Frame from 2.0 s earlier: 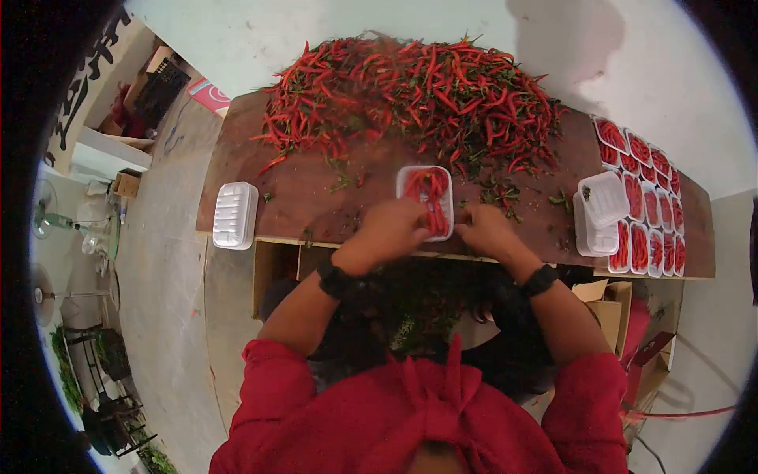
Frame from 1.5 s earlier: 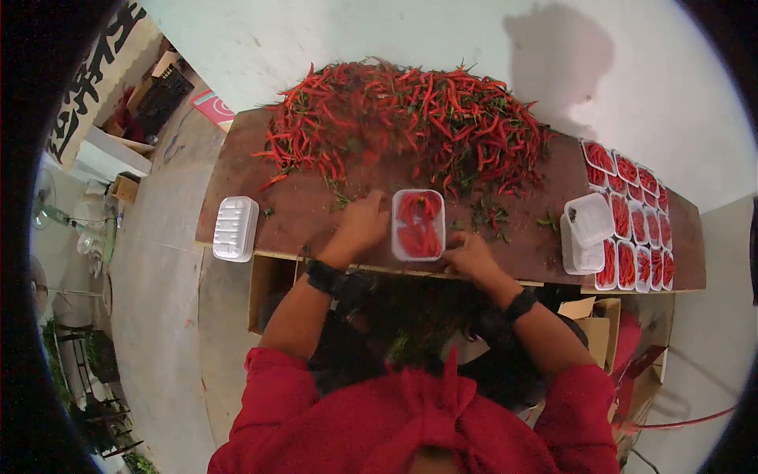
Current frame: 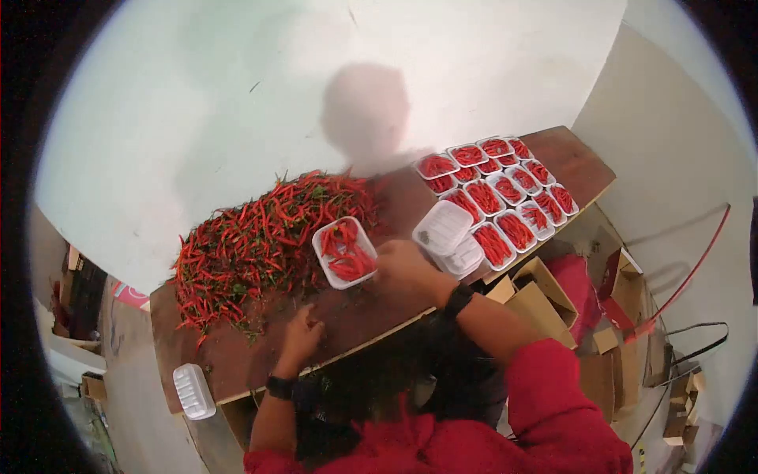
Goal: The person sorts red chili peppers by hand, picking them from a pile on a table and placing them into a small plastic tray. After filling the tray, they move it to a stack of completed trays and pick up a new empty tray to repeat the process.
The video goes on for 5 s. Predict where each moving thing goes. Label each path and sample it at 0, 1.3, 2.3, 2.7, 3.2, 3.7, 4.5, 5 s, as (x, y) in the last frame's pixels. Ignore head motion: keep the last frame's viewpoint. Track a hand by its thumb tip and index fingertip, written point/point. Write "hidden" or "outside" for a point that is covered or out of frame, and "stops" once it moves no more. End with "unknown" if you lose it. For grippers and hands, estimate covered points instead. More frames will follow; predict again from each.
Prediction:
white plastic tray filled with chilies: (345, 251) (538, 160) (518, 141) stops
mostly empty white plastic tray: (443, 228) (443, 228) (443, 228) (443, 228) (443, 228) (443, 228) (438, 233) (404, 284)
left hand: (320, 324)/(311, 303) (320, 326)/(308, 320) (335, 309)/(316, 301) (334, 308)/(317, 300) (334, 309)/(320, 301) (346, 301)/(334, 289) (334, 310)/(321, 310) (313, 341)/(303, 333)
right hand: (375, 269)/(371, 264) (543, 174)/(542, 174) (517, 154)/(517, 153) (517, 152)/(517, 155) (519, 152)/(520, 158) (526, 156)/(531, 158) (455, 226)/(459, 222) (428, 265)/(432, 253)

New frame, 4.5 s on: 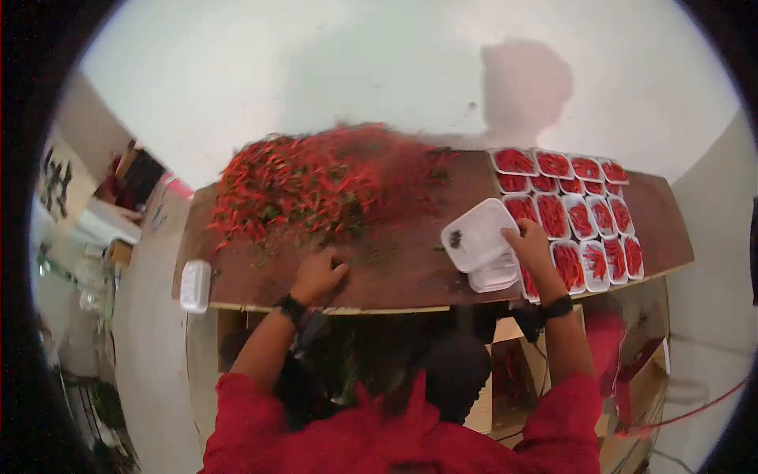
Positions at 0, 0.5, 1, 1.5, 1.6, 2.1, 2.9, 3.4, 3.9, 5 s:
mostly empty white plastic tray: (480, 235) (361, 297) (274, 294) (271, 268) (271, 266) (249, 265) stops
slender red chili pepper: hidden hidden hidden hidden hidden hidden (332, 308) (325, 316) (326, 316) (301, 280)
left hand: (343, 267)/(333, 262) (303, 288)/(300, 276) (287, 283)/(293, 269) (297, 265)/(302, 252) (300, 262)/(304, 249) (302, 263)/(302, 246) (325, 316)/(327, 305) (313, 314)/(315, 307) (315, 313)/(316, 305) (291, 281)/(291, 275)
right hand: (500, 235)/(508, 232) (422, 270)/(434, 258) (331, 271)/(343, 264) (394, 256)/(399, 240) (397, 254)/(401, 238) (387, 258)/(389, 237) (345, 311)/(348, 308) (385, 248)/(382, 244) (365, 229)/(356, 221) (385, 270)/(380, 260)

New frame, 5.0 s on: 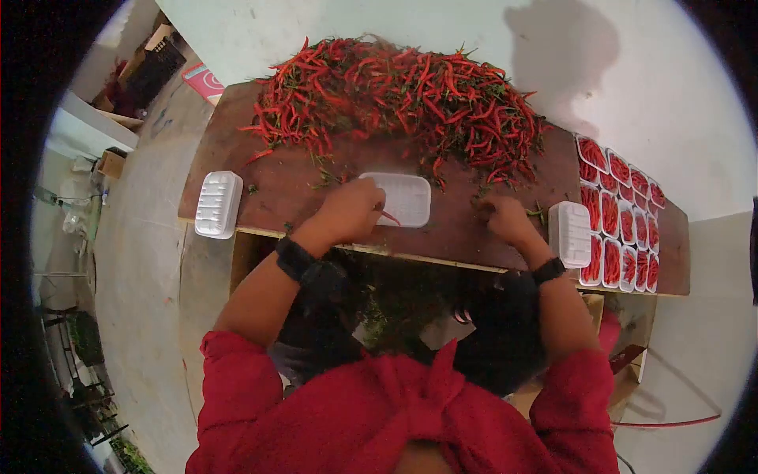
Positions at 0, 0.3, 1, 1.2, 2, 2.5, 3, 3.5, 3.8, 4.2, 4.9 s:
slender red chili pepper: (390, 217) (390, 213) (408, 215) (409, 215) hidden hidden hidden hidden hidden (382, 187) (388, 191)
small curved red chili pepper: hidden hidden hidden hidden hidden (451, 203) (439, 204) (431, 195) (422, 193) (422, 194) (403, 196)
left hand: (375, 216)/(376, 209) (376, 210)/(374, 204) (410, 216)/(412, 210) (406, 208)/(408, 203) (385, 187)/(384, 175) (398, 189)/(398, 179) (421, 220)/(432, 205) (421, 202)/(420, 207) (410, 199)/(410, 197) (380, 185)/(373, 178) (382, 195)/(377, 188)
right hand: (485, 226)/(478, 213) (458, 243)/(447, 236) (420, 232)/(418, 230) (421, 229)/(417, 228) (440, 224)/(438, 216) (459, 178)/(442, 186) (441, 182)/(423, 194) (431, 204)/(429, 196) (424, 197)/(425, 191) (423, 199)/(428, 195) (410, 203)/(415, 197)

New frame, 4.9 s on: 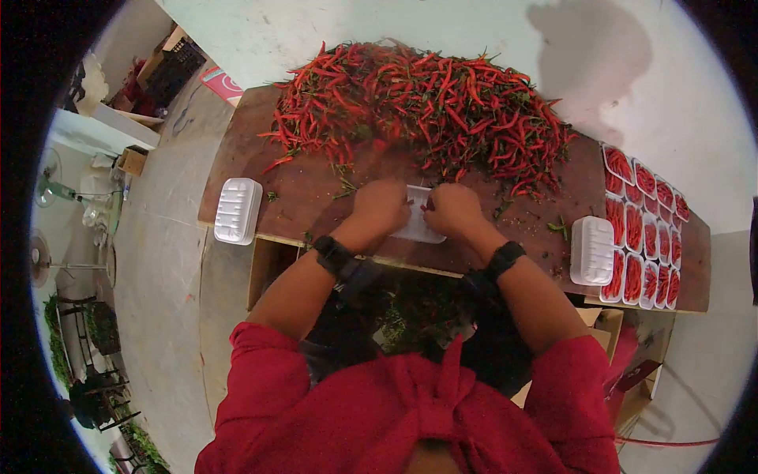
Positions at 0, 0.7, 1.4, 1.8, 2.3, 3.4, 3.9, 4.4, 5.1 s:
right hand: (431, 216)/(437, 209) (424, 215)/(433, 209) (420, 214)/(430, 210) (425, 212)/(433, 209) (434, 218)/(439, 214) (411, 213)/(423, 210) (411, 212)/(422, 209) (403, 213)/(421, 212) (408, 209)/(426, 210)

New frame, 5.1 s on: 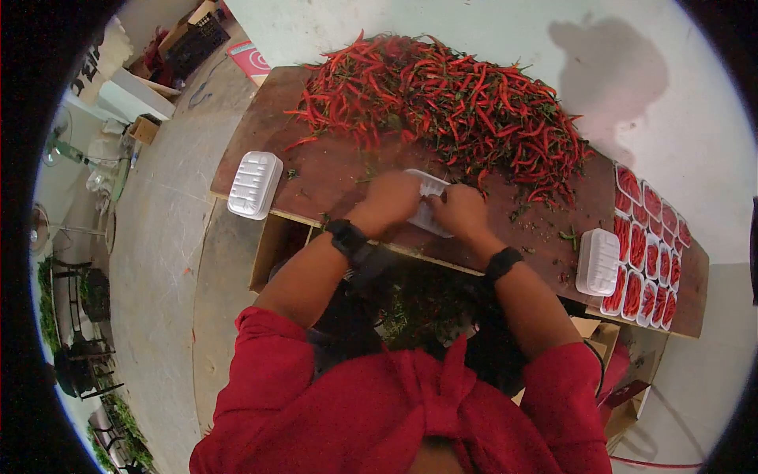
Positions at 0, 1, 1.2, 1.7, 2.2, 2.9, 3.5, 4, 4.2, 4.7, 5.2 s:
mostly empty white plastic tray: (426, 203) (426, 203) (426, 203) (426, 203) (426, 203) (426, 203) (426, 203) (437, 206) (445, 213) stops
short red chili piece: hidden hidden hidden (435, 136) (460, 154) (561, 194) hidden hidden hidden hidden hidden
left hand: (412, 198)/(410, 193) (443, 180)/(450, 171) (441, 175)/(447, 167) (426, 145)/(426, 133) (444, 174)/(450, 168) (429, 197)/(424, 186) (422, 188)/(417, 180) (409, 190)/(411, 177) (415, 200)/(419, 187) (425, 203)/(429, 193) (431, 206)/(430, 198)
right hand: (430, 201)/(447, 205) (480, 191)/(483, 179) (478, 191)/(483, 178) (462, 175)/(466, 168) (460, 160)/(459, 161) (565, 205)/(564, 206) (606, 341)/(604, 348) (475, 229)/(476, 225) (475, 229)/(473, 224) (464, 223)/(462, 212) (461, 222)/(458, 213)

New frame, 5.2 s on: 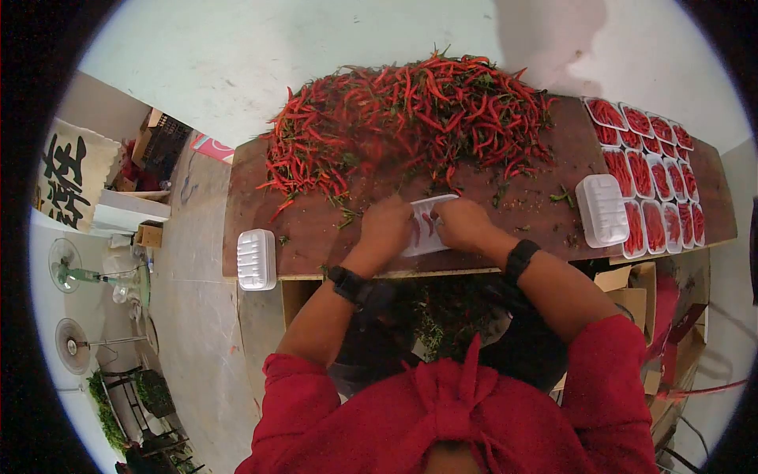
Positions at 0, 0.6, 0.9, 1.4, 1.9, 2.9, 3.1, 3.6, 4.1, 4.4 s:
left hand: (410, 224)/(406, 217) (413, 224)/(410, 217) (414, 224)/(411, 215) (414, 222)/(410, 219) (415, 223)/(412, 218) (421, 232)/(409, 226) (422, 231)/(410, 224) (413, 219)/(403, 217) (408, 215)/(401, 212) (417, 211)/(416, 202)
right hand: (442, 229)/(438, 220) (442, 230)/(436, 219) (437, 227)/(430, 217) (436, 227)/(428, 217) (439, 228)/(430, 217) (438, 228)/(437, 219) (439, 226)/(438, 215) (453, 185)/(462, 179) (482, 175)/(486, 170) (498, 174)/(499, 172)

